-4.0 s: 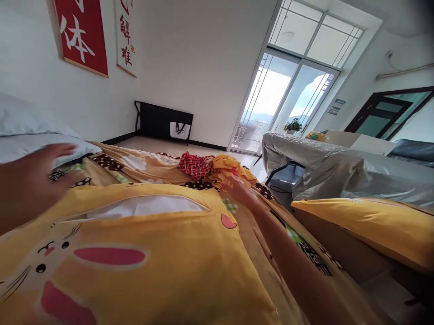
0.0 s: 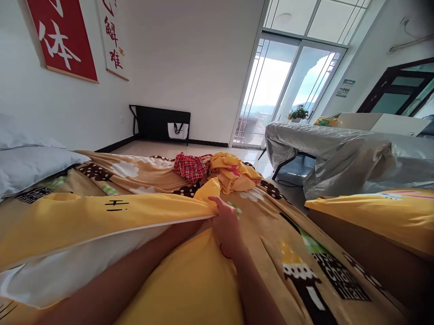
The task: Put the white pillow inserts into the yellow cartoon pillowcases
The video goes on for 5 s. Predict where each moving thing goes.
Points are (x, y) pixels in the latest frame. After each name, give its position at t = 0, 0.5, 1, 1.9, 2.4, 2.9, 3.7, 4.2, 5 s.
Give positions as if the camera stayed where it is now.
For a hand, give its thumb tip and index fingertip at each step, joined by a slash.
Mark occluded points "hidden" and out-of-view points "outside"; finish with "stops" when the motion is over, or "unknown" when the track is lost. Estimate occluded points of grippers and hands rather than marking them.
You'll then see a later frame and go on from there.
yellow cartoon rabbit pillowcase: (129, 221) (130, 225) (129, 229) (129, 228) (126, 227) (129, 229) (127, 230) (130, 229) (128, 227)
right hand: (218, 218)/(207, 199) (217, 217)/(209, 203) (217, 218)/(209, 201) (215, 218)/(207, 210) (212, 216)/(205, 204) (214, 214)/(204, 203) (212, 217)/(203, 205) (214, 217)/(204, 207) (213, 217)/(210, 211)

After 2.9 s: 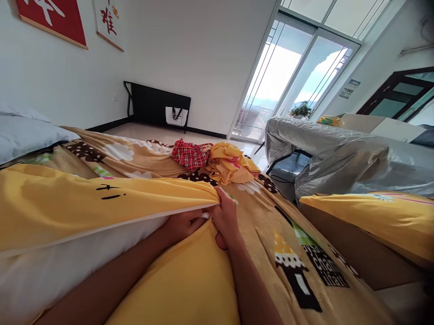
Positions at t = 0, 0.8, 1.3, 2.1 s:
left hand: (206, 216)/(208, 222) (208, 216)/(215, 210) (209, 217)/(215, 217) (210, 224)/(216, 227)
right hand: (215, 204)/(206, 192) (214, 206)/(204, 195) (216, 207)/(206, 196) (215, 207)/(212, 201)

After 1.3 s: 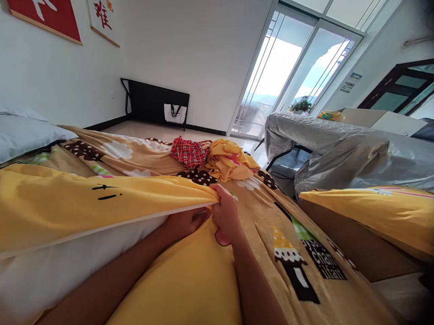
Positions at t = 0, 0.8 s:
left hand: (208, 214)/(214, 213) (210, 221)/(216, 223)

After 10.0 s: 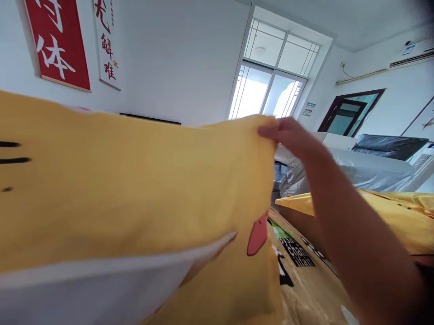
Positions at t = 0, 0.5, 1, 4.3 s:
yellow cartoon rabbit pillowcase: (136, 212) (133, 211) (132, 248) (132, 248)
white pillow insert: (95, 291) (116, 232) (106, 216) (106, 216)
right hand: (266, 126)/(271, 130) (217, 177)/(216, 178) (181, 199)/(180, 200) (184, 217)/(186, 206)

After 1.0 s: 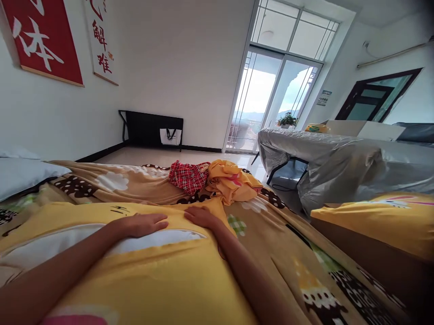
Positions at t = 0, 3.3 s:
left hand: (172, 221)/(170, 215) (173, 242)/(172, 230)
right hand: (185, 214)/(184, 213) (189, 248)/(192, 227)

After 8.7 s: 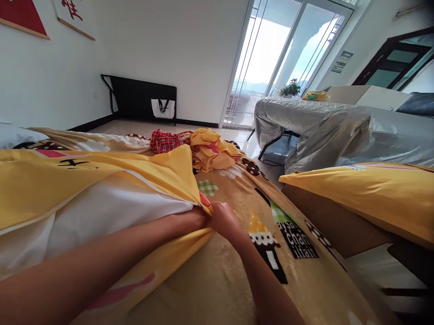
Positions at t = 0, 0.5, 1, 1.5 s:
right hand: (214, 218)/(210, 215) (214, 216)/(208, 214) (208, 209)/(202, 205) (204, 212)/(201, 209)

